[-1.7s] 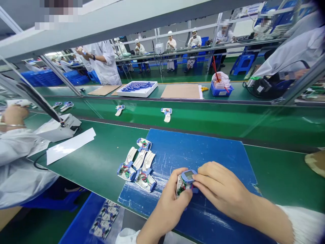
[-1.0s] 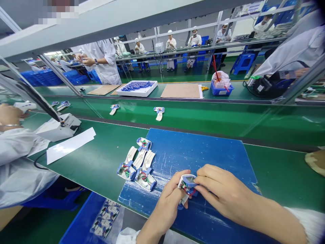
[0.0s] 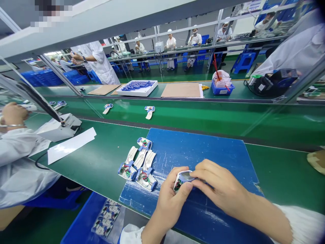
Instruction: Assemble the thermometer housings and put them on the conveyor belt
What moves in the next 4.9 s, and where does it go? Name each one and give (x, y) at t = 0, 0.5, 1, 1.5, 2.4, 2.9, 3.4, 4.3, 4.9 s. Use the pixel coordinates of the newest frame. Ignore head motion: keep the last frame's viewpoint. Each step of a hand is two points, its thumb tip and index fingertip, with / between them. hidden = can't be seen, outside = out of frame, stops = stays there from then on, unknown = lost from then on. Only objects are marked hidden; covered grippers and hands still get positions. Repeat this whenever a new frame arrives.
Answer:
white and blue thermometer housing: (184, 182) (188, 189) (188, 188) (189, 187) (186, 186) (185, 182) (232, 119) (191, 115) (191, 115)
white and blue thermometer housing: (147, 174) (147, 174) (147, 174) (147, 174) (147, 174) (147, 174) (146, 171) (152, 178) (179, 181)
left hand: (189, 182)/(188, 170) (179, 177)/(186, 170) (185, 178)/(186, 172) (182, 179)/(183, 169) (182, 181)/(181, 169) (177, 176)/(177, 166) (147, 171)/(150, 165) (137, 186)/(137, 180) (180, 177)/(178, 170)
right hand: (196, 182)/(192, 182) (196, 176)/(191, 178) (194, 177)/(190, 178) (196, 176)/(192, 176) (193, 176)/(189, 178) (203, 186)/(198, 175) (232, 112)/(249, 123) (164, 166)/(159, 167) (191, 183)/(187, 180)

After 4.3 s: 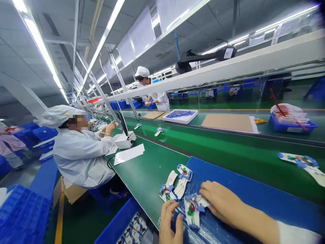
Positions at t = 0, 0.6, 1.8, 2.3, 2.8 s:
white and blue thermometer housing: (194, 208) (233, 228) (305, 159) (323, 169) (323, 169)
left hand: (182, 209)/(179, 203) (233, 223)/(228, 213) unknown
right hand: (208, 201)/(202, 200) (249, 240)/(244, 233) (314, 175)/(323, 177) (239, 173)/(237, 172) (188, 182)/(188, 186)

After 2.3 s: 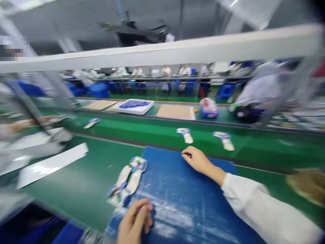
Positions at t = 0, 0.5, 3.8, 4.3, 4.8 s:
white and blue thermometer housing: (136, 172) (133, 178) (205, 139) (205, 139) hidden
white and blue thermometer housing: (119, 188) (119, 188) (240, 138) (235, 151) hidden
left hand: (144, 210)/(147, 208) (114, 224)/(122, 220) unknown
right hand: (181, 156)/(181, 156) (140, 180)/(141, 184) (238, 136)/(241, 139) (187, 179)/(184, 179) (96, 221)/(101, 218)

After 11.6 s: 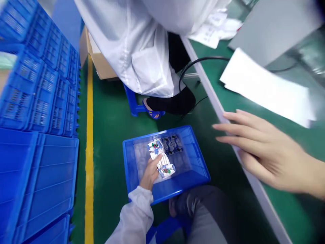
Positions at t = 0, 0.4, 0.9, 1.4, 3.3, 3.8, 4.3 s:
bunch of thermometer housings: (168, 145) (168, 145) (168, 145) (168, 145) hidden (166, 146) (164, 154)

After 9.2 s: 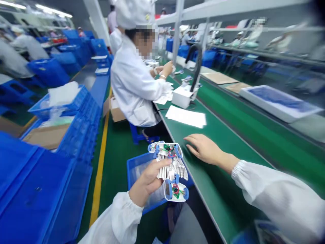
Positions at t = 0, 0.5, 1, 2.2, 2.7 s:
bunch of thermometer housings: (170, 169) (206, 171) (241, 173) (256, 193) (256, 193)
white and blue thermometer housing: hidden (307, 210) (307, 210) (310, 200) outside
right hand: (188, 143)/(184, 139) outside outside outside outside

